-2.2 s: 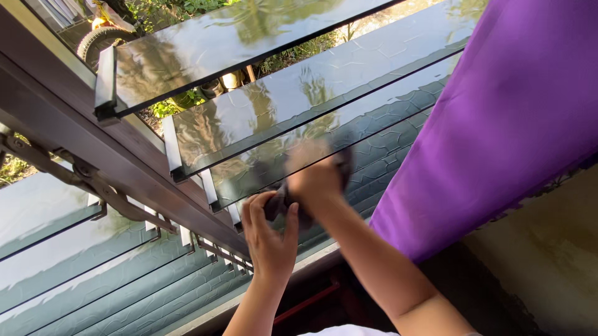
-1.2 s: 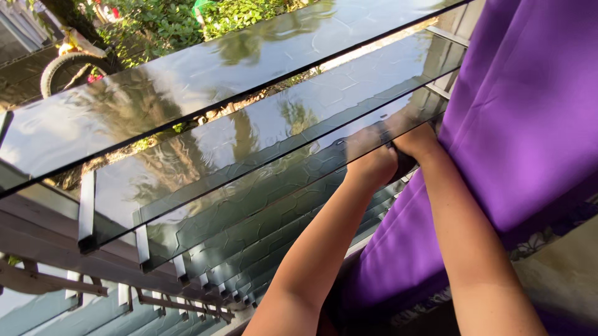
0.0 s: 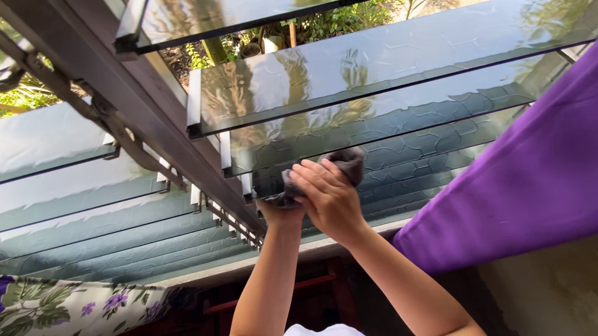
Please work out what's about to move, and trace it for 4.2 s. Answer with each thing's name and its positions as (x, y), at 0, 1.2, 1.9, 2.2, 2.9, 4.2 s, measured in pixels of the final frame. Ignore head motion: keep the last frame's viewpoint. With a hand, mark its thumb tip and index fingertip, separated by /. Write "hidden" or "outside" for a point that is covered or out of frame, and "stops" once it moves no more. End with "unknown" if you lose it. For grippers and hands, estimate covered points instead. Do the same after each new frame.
dark gray cleaning cloth: (322, 175) (363, 187) (391, 172) (453, 158) (300, 211) (385, 113)
left hand: (260, 181)/(277, 166) (346, 205)/(339, 188) (384, 174)/(381, 143) (443, 145)/(447, 123) (294, 231)/(292, 223) (325, 116)/(338, 96)
right hand: (301, 195)/(293, 171) (374, 156)/(392, 142) (391, 146)/(392, 146) (449, 118)/(453, 111) (257, 202)/(254, 186) (353, 86)/(355, 62)

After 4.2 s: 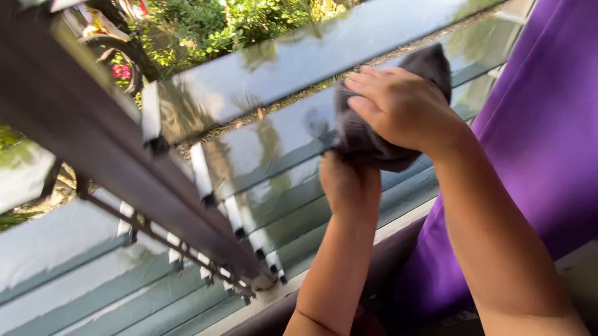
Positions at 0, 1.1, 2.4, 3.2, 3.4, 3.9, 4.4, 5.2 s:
dark gray cleaning cloth: (388, 121) (288, 145) (375, 106) (438, 70) (467, 54) (405, 150) (290, 173) (457, 111)
left hand: (332, 137)/(339, 117) (288, 186)/(287, 159) (303, 133)/(304, 124) (379, 70)/(391, 63) (425, 59)/(432, 51) (378, 188)/(381, 168) (241, 204)/(248, 187) (424, 104)/(437, 96)
right hand: (355, 104)/(350, 84) (235, 132)/(225, 116) (338, 109)/(337, 89) (430, 69)/(423, 56) (466, 42)/(460, 32) (415, 100)/(422, 85) (225, 192)/(233, 191) (434, 99)/(434, 97)

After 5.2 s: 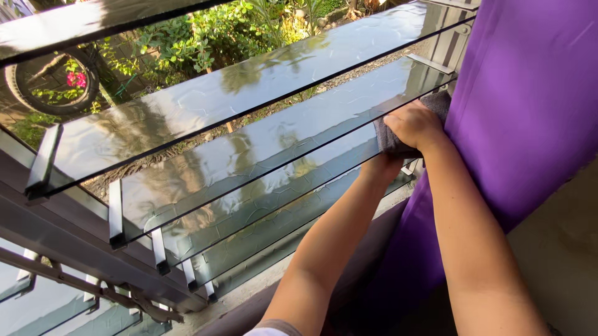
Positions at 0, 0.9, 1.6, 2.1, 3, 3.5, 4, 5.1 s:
dark gray cleaning cloth: (411, 129) (264, 230) (272, 258) (349, 188) (373, 177) (247, 245) (350, 201) (252, 264)
left hand: (379, 123)/(392, 114) (248, 261)/(258, 252) (212, 272)/(231, 251) (303, 186)/(321, 174) (315, 169)/(329, 157) (189, 263)/(202, 238) (304, 195)/(317, 187) (234, 293)/(215, 269)
right hand: (389, 117)/(390, 115) (171, 252)/(166, 230) (199, 264)/(214, 241) (300, 182)/(297, 167) (341, 156)/(348, 144) (172, 277)/(175, 256) (342, 168)/(343, 157) (272, 227)/(249, 221)

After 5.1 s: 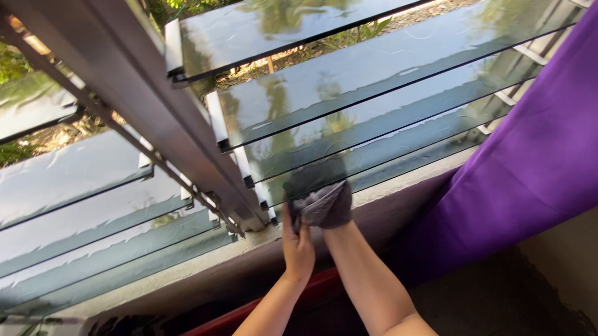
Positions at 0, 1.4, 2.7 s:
dark gray cleaning cloth: (322, 198) (449, 155) (417, 168)
left hand: (306, 218)/(290, 196) (444, 143)/(444, 126) (413, 170)/(410, 144)
right hand: (343, 170)/(324, 160) (448, 128)/(449, 121) (419, 144)/(429, 131)

